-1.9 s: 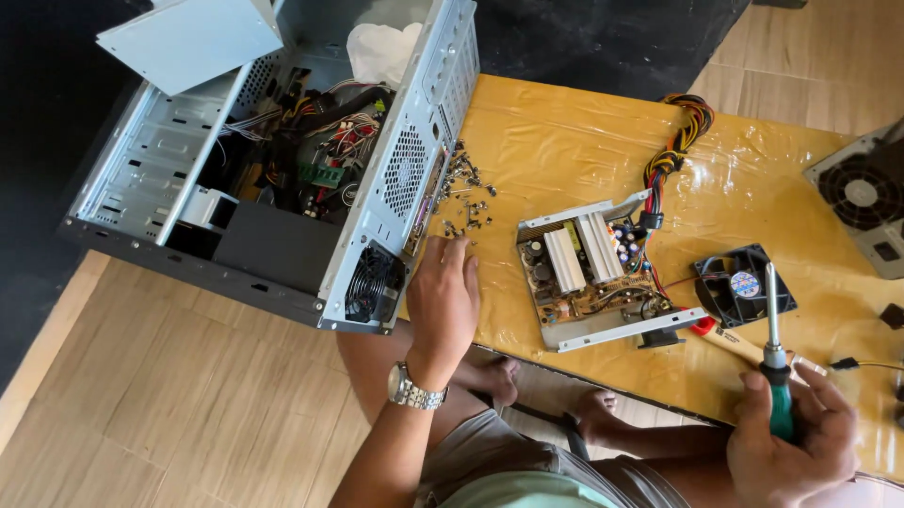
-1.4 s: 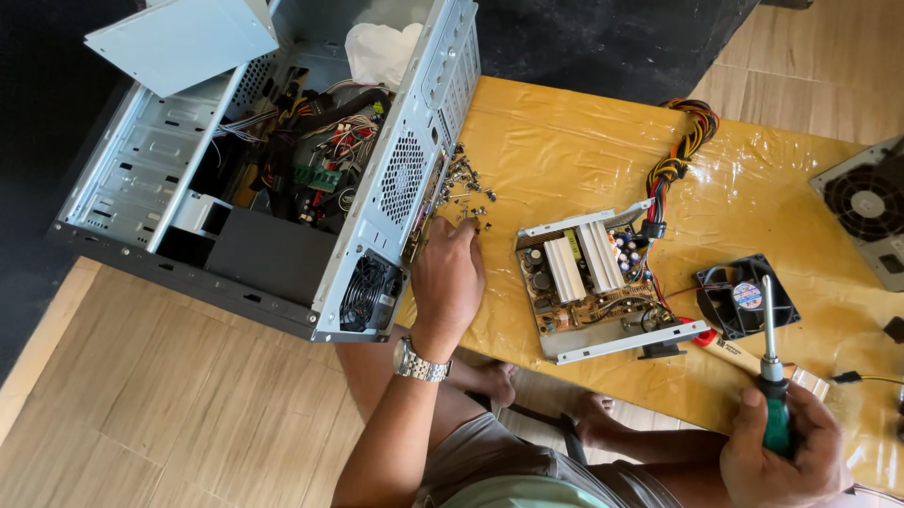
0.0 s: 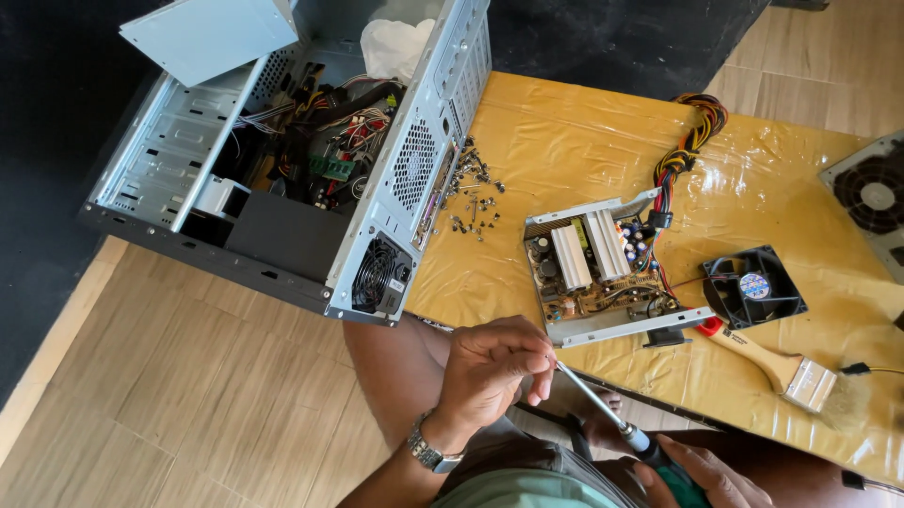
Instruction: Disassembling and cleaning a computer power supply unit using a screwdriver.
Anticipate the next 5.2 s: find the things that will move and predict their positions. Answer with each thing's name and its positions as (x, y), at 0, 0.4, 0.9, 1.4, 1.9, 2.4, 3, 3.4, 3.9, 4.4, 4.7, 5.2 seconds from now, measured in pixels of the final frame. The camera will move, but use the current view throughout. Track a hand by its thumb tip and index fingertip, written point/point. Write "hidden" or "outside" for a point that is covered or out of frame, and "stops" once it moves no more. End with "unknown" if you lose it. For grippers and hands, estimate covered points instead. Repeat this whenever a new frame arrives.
green-handled screwdriver: (636, 439) (632, 447) (640, 450) (655, 468) (724, 454) (728, 441) (739, 423) (736, 417) (735, 409) (722, 426) (686, 436) (670, 438)
open power supply unit with exposed circuit board: (603, 272) (603, 272) (603, 272) (603, 272) (614, 267) (617, 249) (618, 244) (618, 241) (620, 243) (611, 254) (601, 270) (597, 266)
small metal screw: (557, 363) (549, 375) (554, 378) (572, 404) (663, 348) (673, 330) (684, 310) (682, 304) (680, 293) (670, 321) hidden hidden
left hand: (543, 361)/(548, 354) (542, 376)/(541, 367) (550, 383)/(548, 373) (571, 410)/(573, 404) (655, 343)/(673, 315) (657, 288)/(673, 274) (662, 297)/(681, 257) (665, 283)/(674, 254) (672, 285)/(678, 261) (658, 313)/(672, 291) (647, 333)/(658, 312) (646, 331)/(644, 325)
right hand: (638, 456)/(662, 430) (635, 462)/(659, 438) (648, 468)/(673, 445) (670, 494)/(687, 465) (737, 493)/(745, 464) (742, 499)/(761, 461) (744, 477)/(773, 444) (741, 473)/(770, 439) (739, 461)/(771, 430) (724, 471)/(754, 443) (704, 476)/(690, 468) (677, 475)/(672, 476)

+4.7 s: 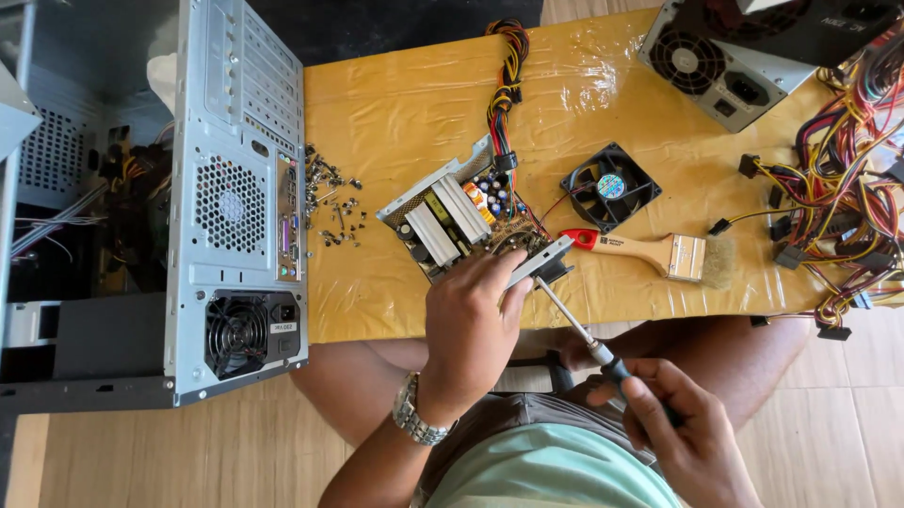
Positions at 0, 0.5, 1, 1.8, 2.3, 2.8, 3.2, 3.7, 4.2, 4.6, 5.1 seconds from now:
green-handled screwdriver: (602, 353) (593, 359) (592, 359) (584, 357) (584, 357) (586, 356) (588, 355) (587, 355) (587, 352) (587, 353) (620, 367)
left hand: (525, 276)/(524, 255) (522, 277)/(516, 272) (521, 276)/(514, 273) (520, 275)/(514, 281) (521, 275)/(516, 273) (526, 277)/(518, 271) (525, 275)/(518, 269) (523, 275)/(518, 266) (524, 275)/(518, 263) (526, 272)/(519, 260) (526, 273)/(518, 253)
right hand: (625, 384)/(615, 380) (607, 391)/(606, 392) (609, 380)/(605, 367) (599, 372)/(578, 369) (594, 379)/(570, 374) (605, 372)/(584, 376) (602, 377)/(585, 361) (607, 367)/(589, 378) (600, 372)/(581, 376) (602, 371)/(584, 380) (625, 389)/(614, 398)

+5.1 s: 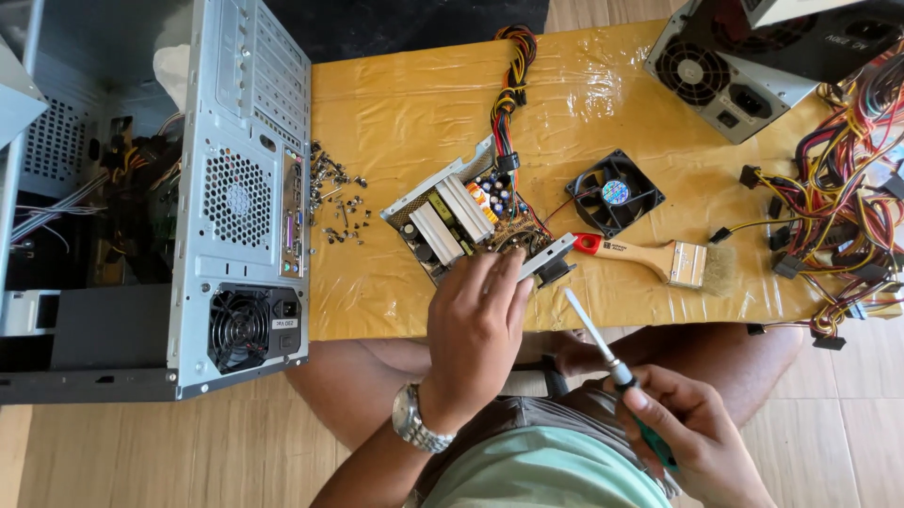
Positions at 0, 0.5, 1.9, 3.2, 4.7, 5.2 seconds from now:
green-handled screwdriver: (620, 373) (640, 318) (670, 337) (565, 388) (645, 352) (637, 328)
small metal screw: hidden hidden hidden (479, 352) (590, 274) (579, 255)
left hand: (532, 277)/(525, 256) (571, 278)/(545, 223) (338, 270)/(323, 255) (464, 348)/(471, 331) (580, 272)/(564, 214) (566, 253)/(568, 227)
right hand: (626, 394)/(614, 403) (613, 337)/(635, 337) (640, 348)/(643, 305) (561, 402)/(574, 364) (654, 386)/(654, 352) (644, 356)/(648, 321)

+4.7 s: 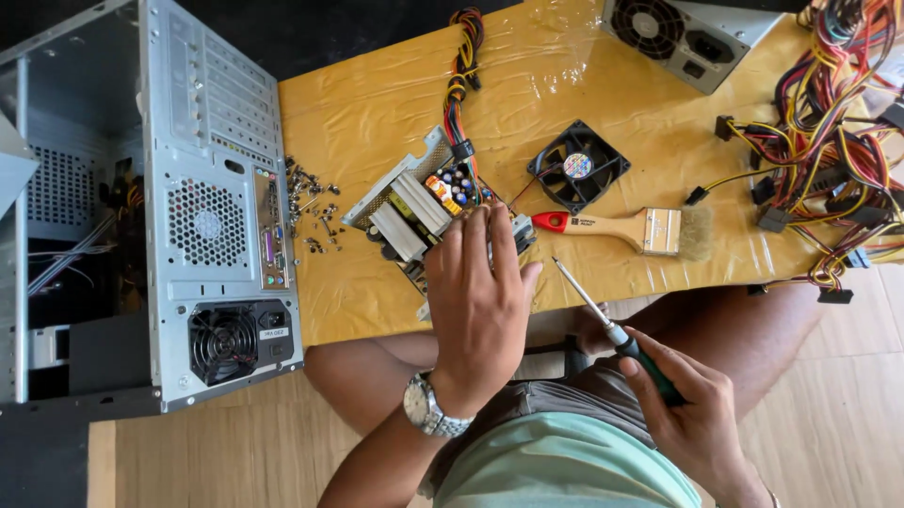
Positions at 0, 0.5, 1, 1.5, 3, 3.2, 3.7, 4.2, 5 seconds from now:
green-handled screwdriver: (616, 334) (603, 311) (600, 305) (595, 302) (601, 297) stops
small metal screw: (555, 260) (539, 242) (539, 240) (536, 241) hidden hidden hidden hidden hidden
left hand: (534, 261)/(499, 207) (524, 242)/(515, 217) (526, 241)/(514, 224) (524, 241)/(512, 227) (500, 223)/(511, 229) (501, 223)/(510, 224) (496, 222)/(508, 211) (495, 222)/(508, 217) (498, 223)/(507, 222)
right hand: (626, 368)/(627, 333) (611, 339)/(615, 303) (609, 333)/(613, 298) (601, 332)/(627, 313) (625, 314)/(631, 304) (616, 320)/(631, 304) (627, 317)/(633, 304) (643, 316)/(634, 312) (624, 333)/(644, 311)

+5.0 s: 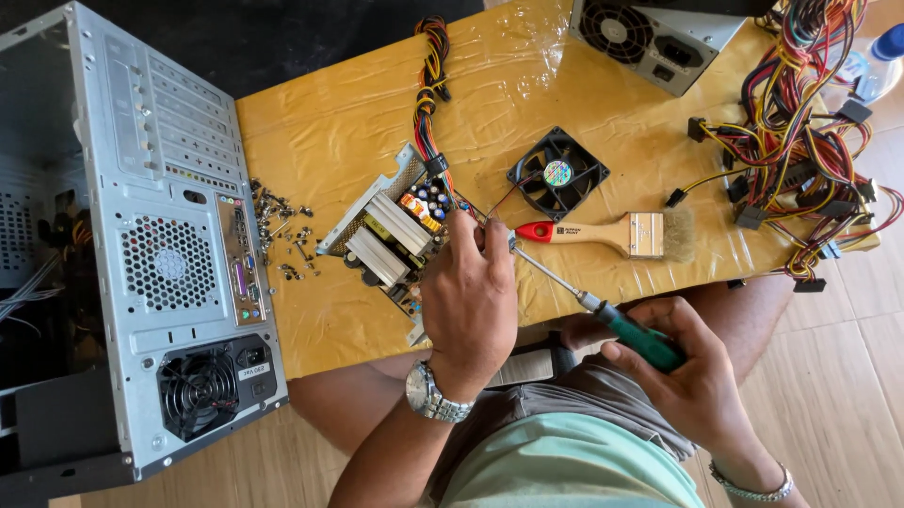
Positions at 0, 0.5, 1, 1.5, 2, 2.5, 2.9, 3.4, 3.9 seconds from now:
left hand: (484, 242)/(494, 241) (485, 242)/(494, 244) (485, 240)/(493, 238) (483, 243)/(493, 235) (486, 243)/(494, 241) (483, 242)/(494, 237) (482, 243)/(493, 240) (482, 244)/(494, 240) (498, 294)/(456, 256)
right hand: (617, 344)/(635, 320) (617, 331)/(623, 332) (609, 334)/(613, 324) (619, 328)/(607, 336) (607, 339)/(619, 319) (616, 332)/(616, 319) (612, 337)/(637, 322) (612, 337)/(618, 320) (628, 345)/(627, 331)

